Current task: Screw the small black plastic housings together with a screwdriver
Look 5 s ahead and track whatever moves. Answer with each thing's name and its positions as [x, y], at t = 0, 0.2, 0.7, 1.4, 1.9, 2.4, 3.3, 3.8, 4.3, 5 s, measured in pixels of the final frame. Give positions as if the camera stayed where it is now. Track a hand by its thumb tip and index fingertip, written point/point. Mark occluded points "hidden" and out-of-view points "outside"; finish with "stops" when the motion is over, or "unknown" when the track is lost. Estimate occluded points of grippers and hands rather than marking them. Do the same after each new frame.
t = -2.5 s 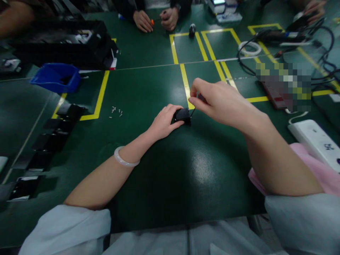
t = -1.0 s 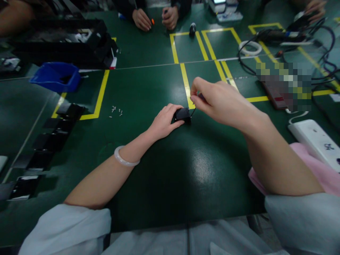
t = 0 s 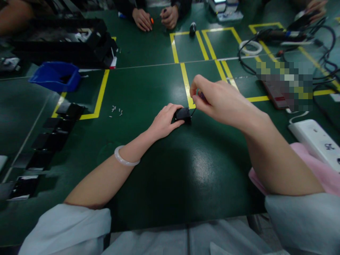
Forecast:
dark-handled screwdriver: [200, 98] [200, 99] [199, 99] [200, 99] [199, 99] [200, 99] [200, 98] [202, 104] [204, 107] [205, 104]
right hand: [195, 97]/[190, 95] [192, 98]/[190, 96] [192, 98]/[190, 96] [194, 98]/[190, 96] [191, 100]/[191, 98] [191, 99]/[191, 97] [190, 99]/[191, 95] [194, 99]/[196, 96] [198, 100]/[200, 101] [203, 97]/[202, 98]

